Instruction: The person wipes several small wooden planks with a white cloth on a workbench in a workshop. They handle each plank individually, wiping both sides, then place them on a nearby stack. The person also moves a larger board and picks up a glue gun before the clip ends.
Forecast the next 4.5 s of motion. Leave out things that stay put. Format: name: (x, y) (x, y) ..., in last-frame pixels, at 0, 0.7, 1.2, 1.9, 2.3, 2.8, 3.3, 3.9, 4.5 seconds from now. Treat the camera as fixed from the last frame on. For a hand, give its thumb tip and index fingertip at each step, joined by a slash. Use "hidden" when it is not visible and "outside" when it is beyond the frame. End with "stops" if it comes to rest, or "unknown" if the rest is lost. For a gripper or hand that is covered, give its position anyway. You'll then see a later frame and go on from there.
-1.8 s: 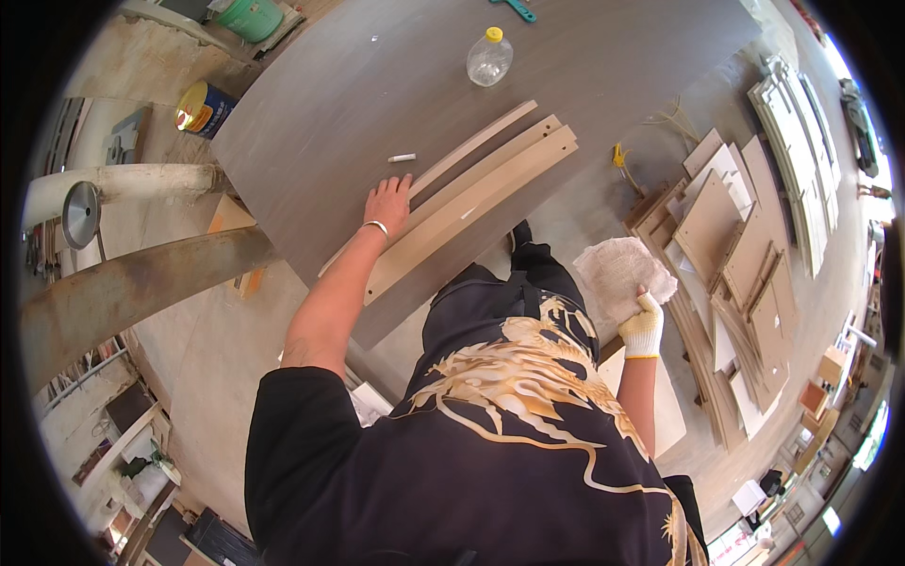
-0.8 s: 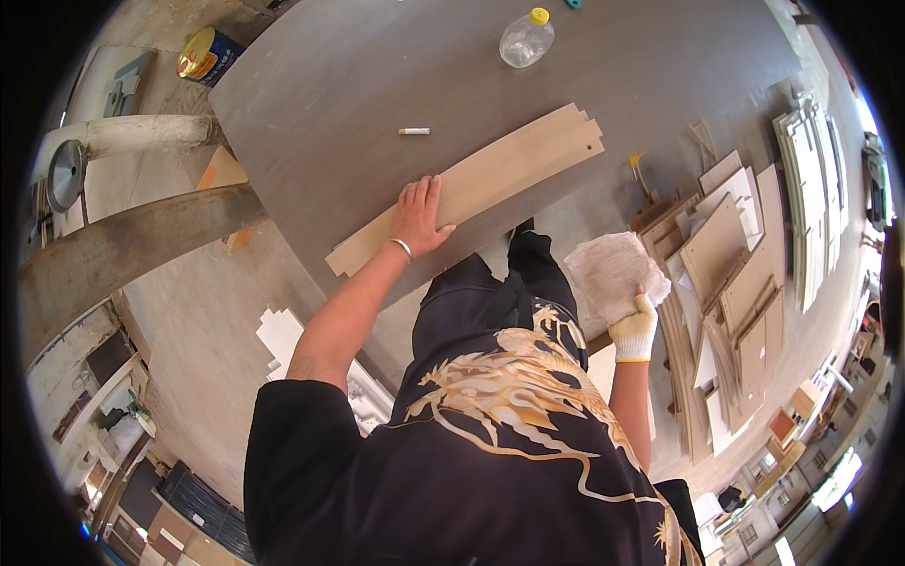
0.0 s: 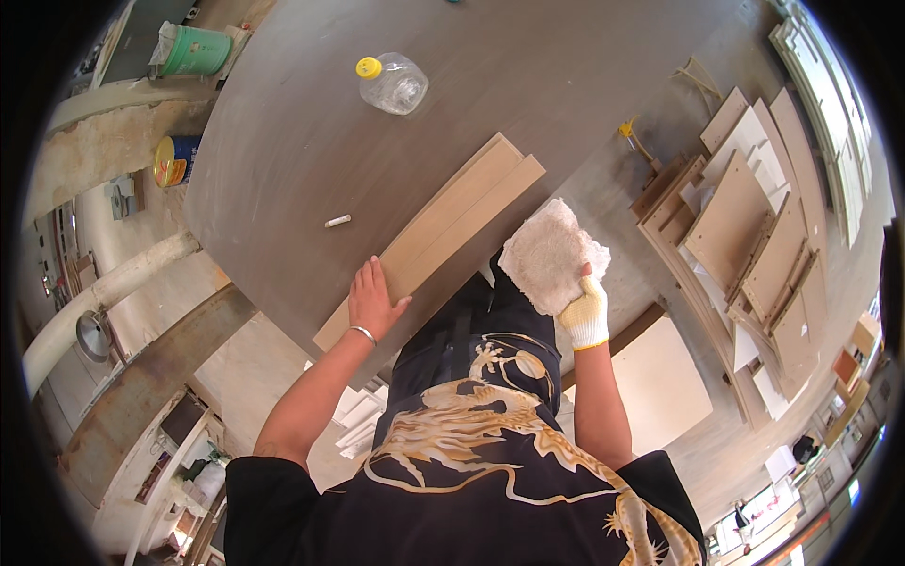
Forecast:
white cloth: (552, 256) (584, 103) stops
left hand: (405, 300)/(372, 257) (422, 288)/(394, 237) (471, 190)/(459, 172) (483, 192)/(471, 171) stops
right hand: (589, 262)/(572, 249) (621, 98)/(627, 96) (546, 165)/(539, 161) (554, 155)/(553, 152) stops

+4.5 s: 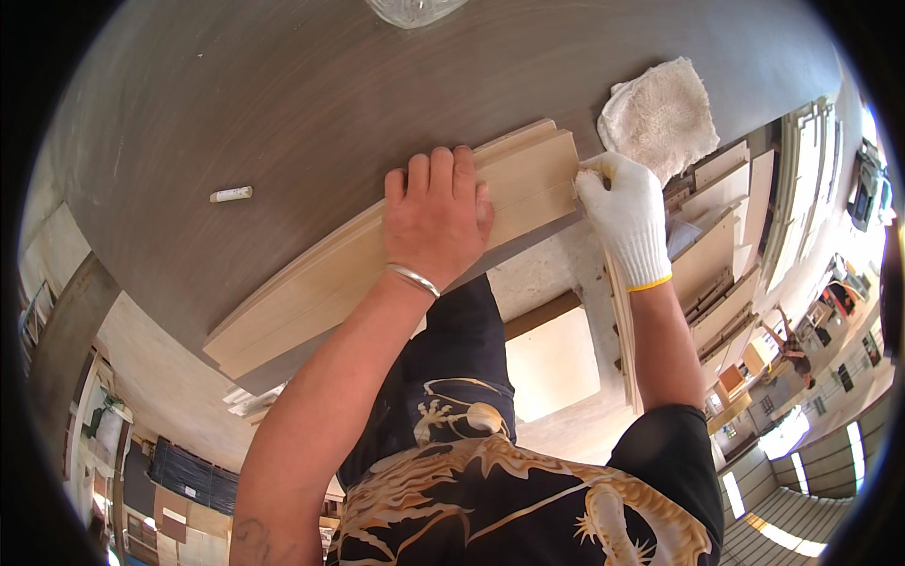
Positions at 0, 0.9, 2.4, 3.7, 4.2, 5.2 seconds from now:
left hand: (473, 193)/(466, 153) (473, 194)/(464, 153) (469, 189)/(462, 150) (461, 169)/(444, 149) (451, 163)/(436, 150) (447, 168)/(438, 152)
right hand: (586, 172)/(582, 170) (590, 174)/(581, 171) (591, 173)/(579, 167) (545, 191)/(555, 172) (534, 170)/(546, 167) (540, 123)/(544, 120)

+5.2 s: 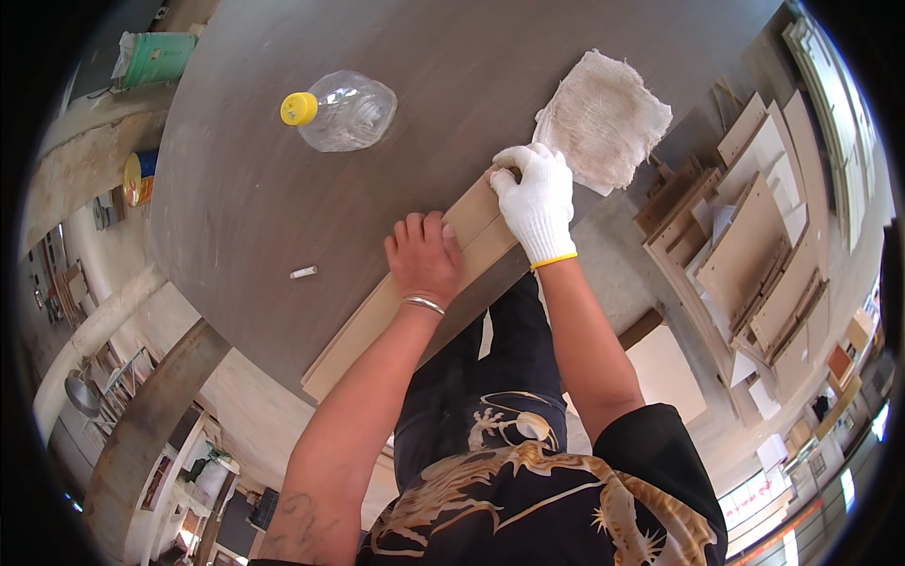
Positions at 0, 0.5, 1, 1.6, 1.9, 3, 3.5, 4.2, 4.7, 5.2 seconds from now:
white cloth: (604, 120) (604, 120) (604, 120) (604, 120) (604, 120) (604, 120) (604, 120) (593, 116) (638, 54) (504, 140)
left hand: (446, 226)/(439, 216) (447, 227)/(439, 215) (447, 235)/(439, 221) (455, 235)/(445, 221) (453, 235)/(443, 221) (457, 236)/(446, 221) (459, 234)/(449, 222) (466, 232)/(457, 219) (454, 207)/(441, 196) (384, 332)/(368, 314)
right hand: (500, 170)/(502, 166) (495, 170)/(499, 163) (512, 172)/(511, 166) (495, 172)/(504, 169) (532, 169)/(529, 165) (537, 163)/(530, 147) (506, 165)/(516, 162) (593, 134)/(602, 85) (683, 65)/(665, 46) (743, 206)/(575, 56)

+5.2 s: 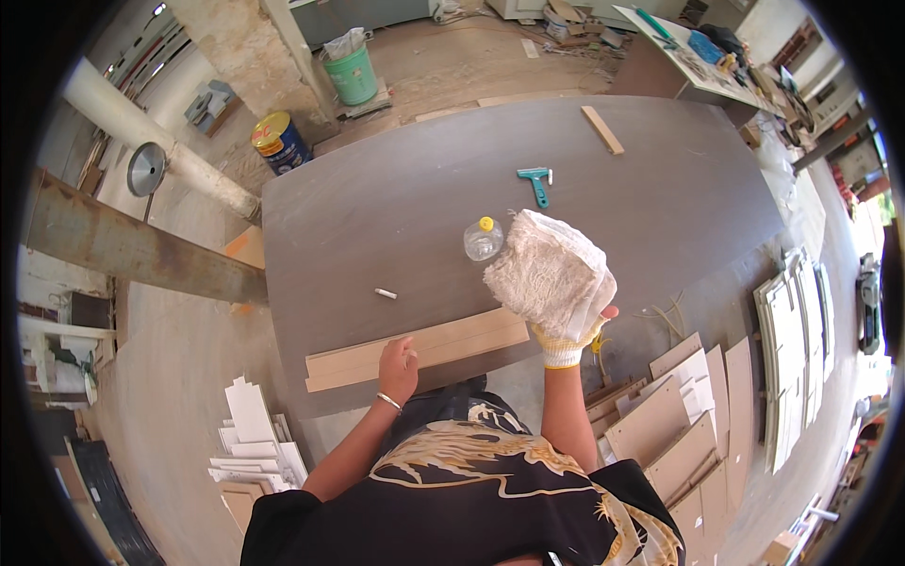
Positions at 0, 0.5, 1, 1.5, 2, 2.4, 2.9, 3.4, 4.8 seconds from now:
white cloth: (552, 273) (540, 313) (564, 351) (524, 317) (487, 292) (541, 341) (521, 304) (472, 316) (503, 331)
clear plastic bottle with yellow cap: (484, 239) (484, 239) (497, 237) (495, 247) (440, 253) (427, 253) stops
left hand: (414, 354)/(412, 338) (458, 313)/(457, 291) (487, 249)/(484, 229) (485, 260)/(496, 257) (429, 264)/(433, 242) (389, 302)/(374, 279) (345, 352)/(340, 337) stops
right hand: (617, 313)/(580, 262) (545, 331)/(548, 314) (572, 365)/(574, 353) (538, 328)/(529, 312) (518, 311)/(506, 295) (518, 365)/(529, 353) (479, 325)/(483, 316) (462, 335)/(467, 323) (471, 350)/(486, 337)

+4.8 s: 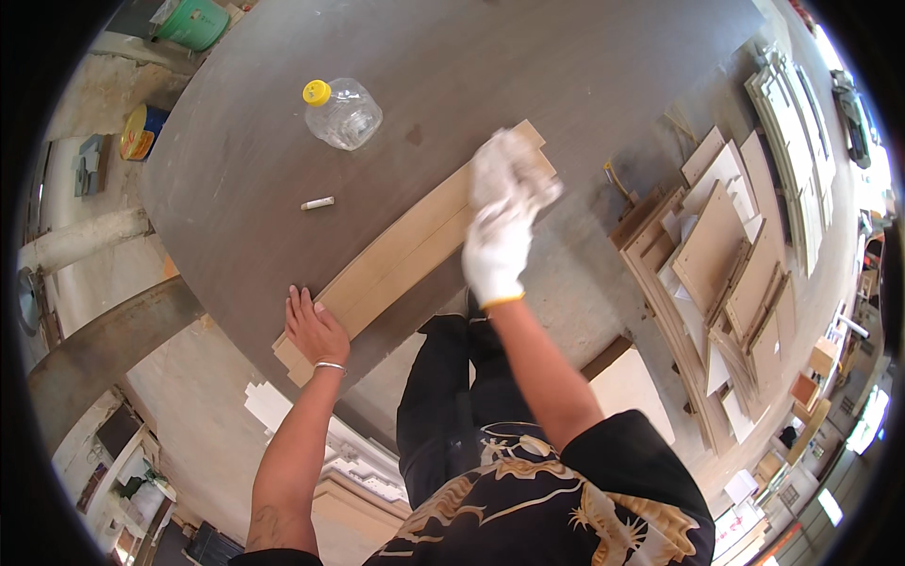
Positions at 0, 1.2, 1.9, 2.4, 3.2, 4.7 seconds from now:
white cloth: (511, 175) (551, 135) (406, 205) (470, 95) (311, 332) (316, 376)
left hand: (317, 305)/(302, 289) (331, 306)/(313, 288) (321, 304)/(306, 283) (415, 306)/(393, 278) (475, 204)/(448, 172) (473, 192)/(446, 161)
right hand: (475, 221)/(488, 193) (520, 193)/(533, 172) (412, 234)/(409, 208) (488, 111)/(477, 103) (343, 332)/(313, 335) (340, 368)/(317, 376)

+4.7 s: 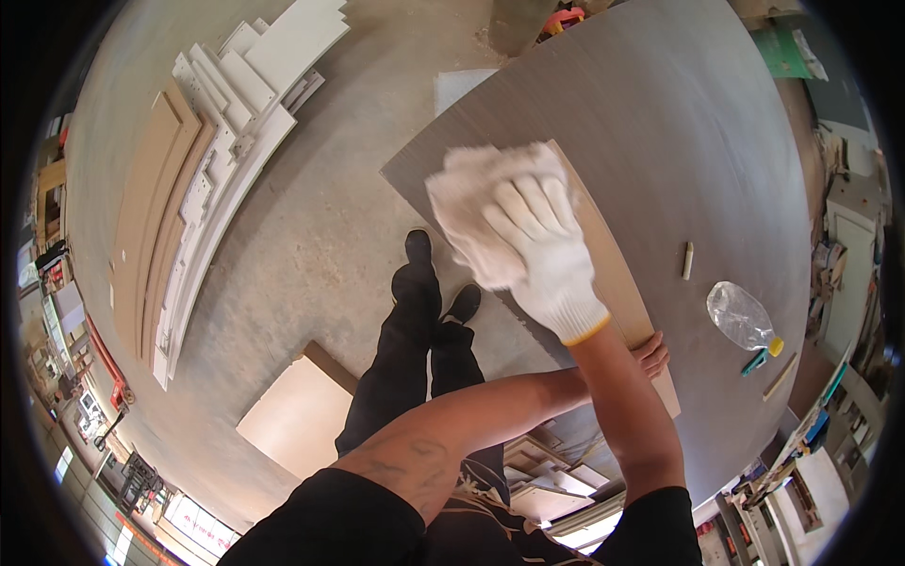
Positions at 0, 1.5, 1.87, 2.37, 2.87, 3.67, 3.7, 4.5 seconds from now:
white cloth: (488, 205) (525, 188) (564, 297) (525, 172) (635, 304) (673, 192) (667, 195) (659, 192)
small white crayon stick: (687, 260) (687, 260) (687, 260) (687, 260) (687, 260) (687, 260) (687, 260) (538, 228)
left hand: (630, 363)/(665, 354) (630, 376)/(663, 360) (626, 375)/(655, 353) (623, 389)/(650, 365) (633, 393)/(653, 375) (612, 392)/(643, 366) (609, 394)/(640, 367) unknown
right hand: (508, 256)/(497, 213) (522, 244)/(536, 193) (557, 334)/(570, 288) (534, 232)/(551, 181) (624, 342)/(645, 304) (691, 220)/(693, 193) (703, 223)/(707, 197) (534, 239)/(530, 209)

